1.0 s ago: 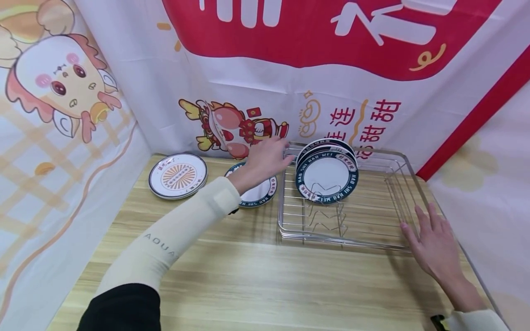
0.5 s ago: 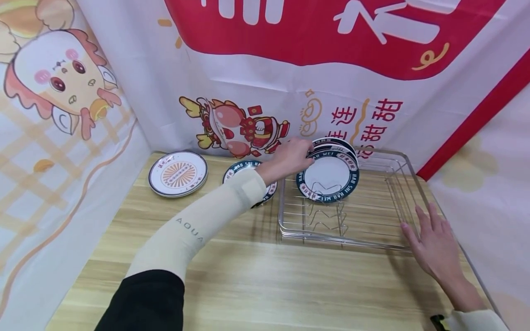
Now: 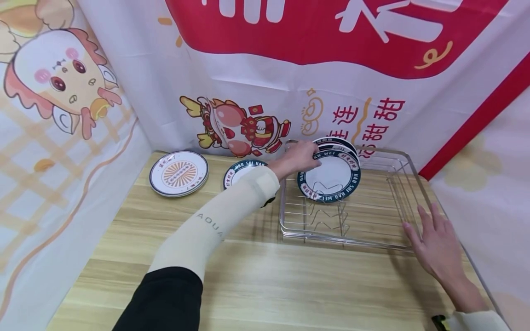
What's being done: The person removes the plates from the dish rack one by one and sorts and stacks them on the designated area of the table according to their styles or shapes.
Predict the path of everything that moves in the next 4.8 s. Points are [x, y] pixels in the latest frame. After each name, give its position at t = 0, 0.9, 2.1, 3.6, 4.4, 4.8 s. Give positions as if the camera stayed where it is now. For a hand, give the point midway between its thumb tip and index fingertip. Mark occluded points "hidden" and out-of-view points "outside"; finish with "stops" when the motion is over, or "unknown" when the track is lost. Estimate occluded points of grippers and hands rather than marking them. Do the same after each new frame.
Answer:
small white plate with teal lettered rim: [329, 177] [330, 179] [333, 157] [232, 170] [239, 179] [244, 182]
left hand: [314, 163] [316, 168] [313, 149] [212, 163] [219, 175] [222, 182]

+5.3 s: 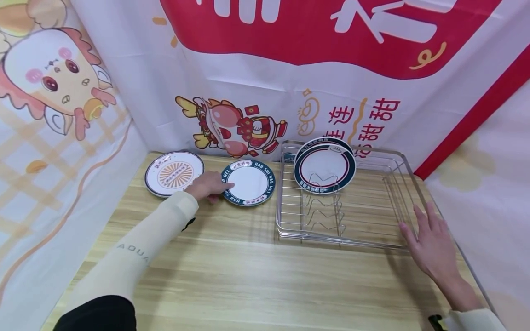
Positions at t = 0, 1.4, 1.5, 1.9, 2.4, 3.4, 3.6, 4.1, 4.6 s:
white plate with green rim and red ring: [325, 168] [325, 168] [325, 168] [325, 168] [325, 168] [324, 170] [323, 171] [323, 167] [321, 152]
left hand: [222, 188] [231, 159] [236, 155] [268, 141] [305, 146] [309, 163] [308, 163] [308, 160] [301, 150]

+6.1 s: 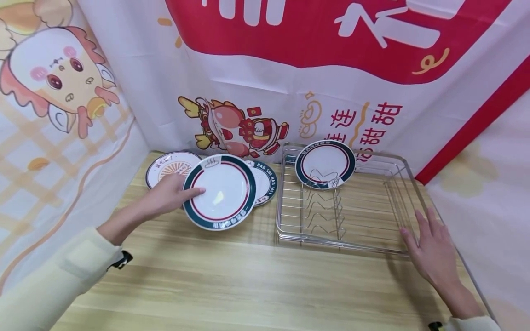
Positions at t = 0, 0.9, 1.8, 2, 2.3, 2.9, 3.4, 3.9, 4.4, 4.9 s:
white plate with green rim and red ring: [219, 192] [213, 242] [223, 244] stops
left hand: [199, 193] [194, 238] [195, 249] [195, 249] [193, 248] [193, 215] [230, 173] [279, 147] [301, 143] [313, 145]

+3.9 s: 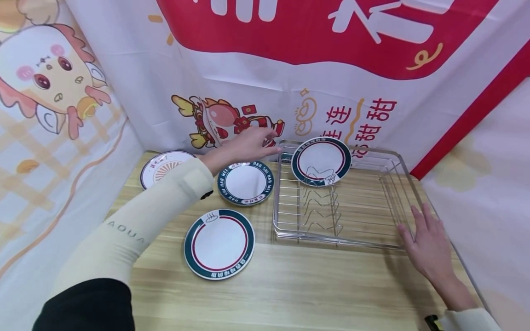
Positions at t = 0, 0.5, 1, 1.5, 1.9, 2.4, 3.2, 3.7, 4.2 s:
white plate with green rim and red ring: [321, 162] [321, 162] [321, 162] [321, 162] [322, 162] [319, 158] [319, 136] [308, 132] [272, 145]
left hand: [275, 145] [296, 141] [309, 142] [314, 144] [313, 147] [310, 145] [305, 124] [291, 119] [253, 132]

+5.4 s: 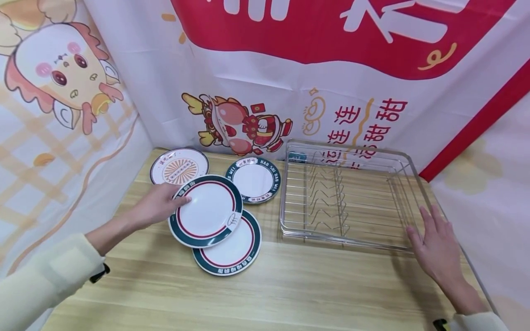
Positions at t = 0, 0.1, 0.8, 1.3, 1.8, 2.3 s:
white plate with green rim and red ring: [205, 211] [204, 217] [214, 233] [224, 239] [227, 240] [229, 241]
left hand: [187, 200] [187, 204] [195, 222] [199, 234] [199, 239] [199, 239]

